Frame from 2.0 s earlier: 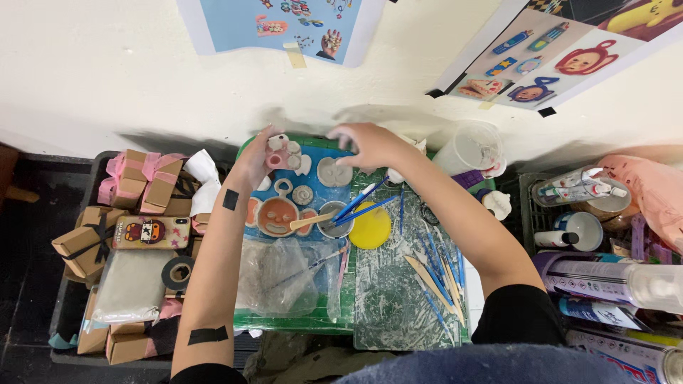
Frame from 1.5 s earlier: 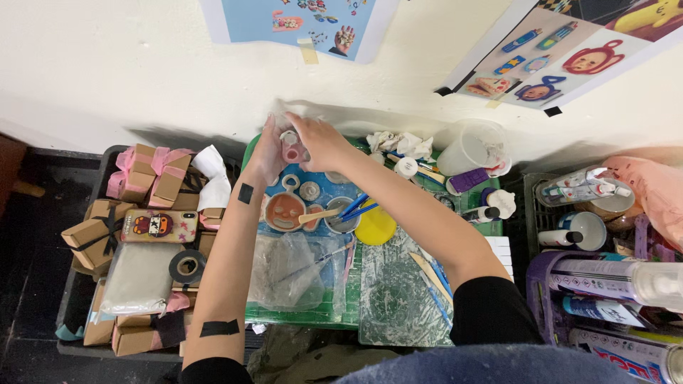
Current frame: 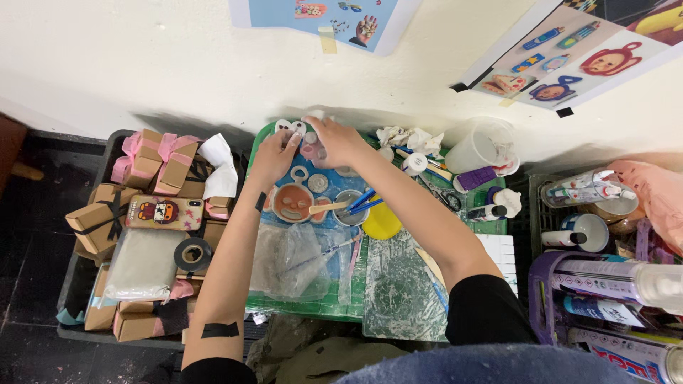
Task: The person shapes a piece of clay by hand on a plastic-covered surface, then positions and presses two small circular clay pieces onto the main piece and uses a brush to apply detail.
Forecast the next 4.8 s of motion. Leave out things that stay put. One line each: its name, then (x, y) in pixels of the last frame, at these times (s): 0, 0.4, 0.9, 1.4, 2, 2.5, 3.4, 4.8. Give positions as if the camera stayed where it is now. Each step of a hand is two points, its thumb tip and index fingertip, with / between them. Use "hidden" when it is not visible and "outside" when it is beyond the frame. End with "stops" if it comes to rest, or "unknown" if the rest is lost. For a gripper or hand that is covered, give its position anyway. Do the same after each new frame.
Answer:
round brown clay piece: hidden hidden (290, 150) (288, 147) (316, 272) (364, 342) (375, 355) (368, 357)
left hand: (298, 135)/(295, 136) (295, 137)/(291, 139) (298, 161)/(279, 136) (298, 157)/(283, 138) (326, 288)/(316, 261) (356, 334)/(364, 327) (372, 374)/(380, 339) (369, 367)/(373, 328)
right hand: (315, 161)/(307, 118) (313, 163)/(313, 112) (407, 201)/(422, 158) (469, 281)/(495, 255) (418, 310)/(421, 285) (378, 340)/(370, 328) (393, 351)/(383, 341) outside/(375, 368)

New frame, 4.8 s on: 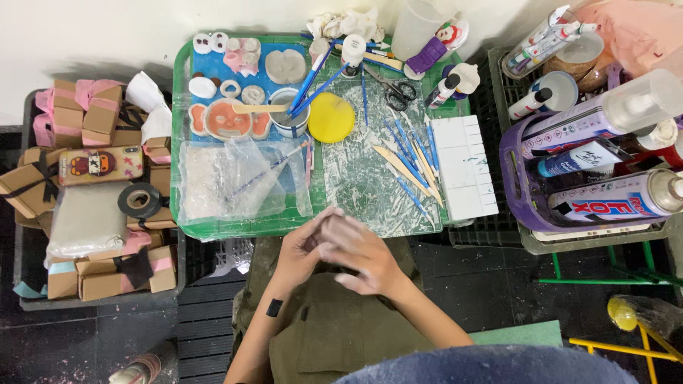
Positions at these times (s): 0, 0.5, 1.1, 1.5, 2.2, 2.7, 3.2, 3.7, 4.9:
round brown clay piece: (327, 230) (328, 229) (329, 228) (342, 227) (346, 227) (330, 242) (247, 224) (249, 223) (364, 166)
bunch of blue and wooden sculpting tools: (411, 162) (411, 162) (411, 162) (411, 162) (411, 162) (411, 162) (411, 162) (410, 150) (410, 147)
left hand: (333, 244)/(330, 209) (332, 247)/(330, 211) (331, 244)/(328, 209) (336, 242)/(339, 212) (325, 230)/(335, 211) (336, 255)/(330, 224) (249, 232)/(245, 212) (252, 229)/(248, 207) (335, 136)/(331, 120)
right hand: (335, 270)/(333, 235) (341, 267)/(339, 226) (360, 263)/(346, 249) (353, 235)/(353, 216) (361, 226)/(354, 219) (352, 241)/(345, 240) (409, 207)/(409, 196) (413, 176)/(417, 172) (417, 178)/(420, 174)

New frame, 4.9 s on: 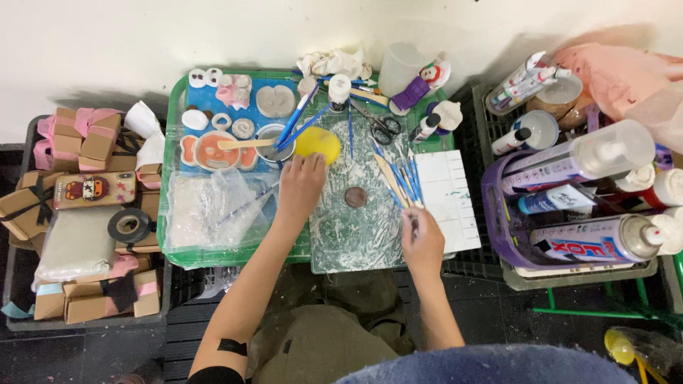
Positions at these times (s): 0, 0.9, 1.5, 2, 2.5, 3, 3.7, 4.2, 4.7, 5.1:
round brown clay piece: (355, 197) (355, 197) (355, 197) (355, 197) (363, 196) (371, 209) (369, 210) (370, 209) (378, 208) (367, 222)
round yellow sponge: (317, 146) (370, 20) (358, 61) (346, 71) stops
left hand: (325, 170)/(321, 156) (362, 49)/(362, 38) (347, 83)/(351, 69) (265, 166)/(259, 141) (199, 194)/(176, 164) (318, 195)/(320, 180) (335, 176)/(336, 173) (303, 210)/(293, 204) (249, 188)/(241, 183) (226, 196)/(214, 196)
right hand: (404, 214)/(407, 210) (391, 229)/(391, 221) (388, 233)/(389, 226) (383, 214)/(381, 208) (353, 206)/(360, 184) (359, 215)/(374, 196) (360, 217)/(377, 197) (359, 217)/(373, 200) (366, 216)/(382, 198) (356, 226)/(370, 205)

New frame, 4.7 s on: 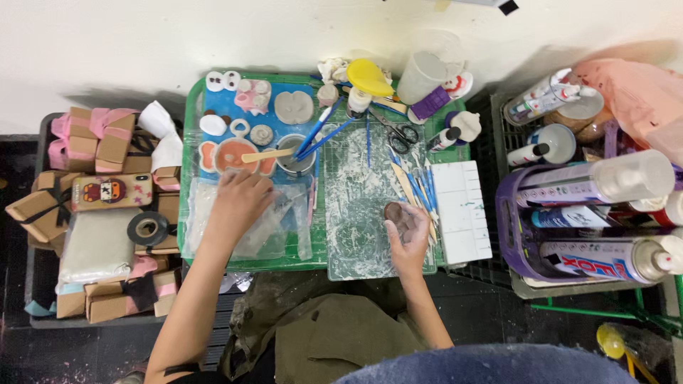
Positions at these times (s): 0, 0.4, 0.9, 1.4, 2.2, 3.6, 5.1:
round brown clay piece: (394, 212) (383, 226) (350, 243) (381, 212) (327, 233) hidden hidden
bunch of blue and wooden sculpting tools: (416, 192) (416, 192) (416, 192) (416, 192) (416, 192) (407, 184) (377, 140)
left hand: (274, 195)/(266, 190) (250, 202)/(239, 202) (270, 210)/(266, 199) (211, 203)/(217, 186) (316, 207)/(342, 205) (310, 218)/(321, 205) (326, 211)/(313, 191)
right hand: (386, 223)/(403, 207) (377, 233)/(391, 213) (350, 252)/(353, 223) (373, 225)/(384, 204) (388, 221)/(391, 207) (399, 198)/(433, 169) (385, 204)/(390, 202)

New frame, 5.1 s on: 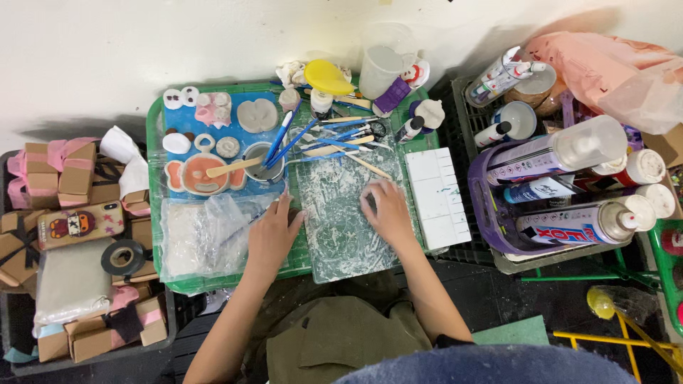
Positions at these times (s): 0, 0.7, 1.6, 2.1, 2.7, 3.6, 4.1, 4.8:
orange clay Teletubby face: (204, 175) (204, 175) (203, 173) (143, 192) (312, 238) (365, 210) (360, 204) (360, 204)
left hand: (303, 215)/(287, 196) (198, 232)/(184, 211) (219, 194)/(190, 143) (170, 211)/(114, 166) (316, 268)/(301, 217) (349, 235)/(325, 194) (338, 229)/(318, 198) (336, 232)/(318, 202)
right hand: (361, 199)/(365, 197) (338, 174)/(337, 164) (361, 197)/(359, 188) (350, 203)/(346, 196) (393, 226)/(391, 217) (388, 228)/(404, 204) (386, 223)/(396, 198) (386, 223)/(409, 195)

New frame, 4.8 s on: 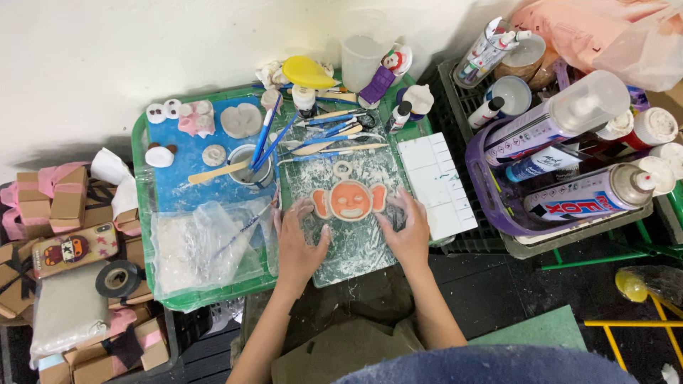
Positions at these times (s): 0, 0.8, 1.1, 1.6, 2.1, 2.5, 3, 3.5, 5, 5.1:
right hand: (377, 218)/(398, 188) (377, 213)/(403, 183) (376, 215)/(399, 183) (380, 212)/(407, 183) (390, 209)/(398, 184) (388, 211)/(402, 189) (393, 213)/(397, 195) (398, 219)/(397, 197) (383, 213)/(401, 187) (379, 214)/(400, 186)

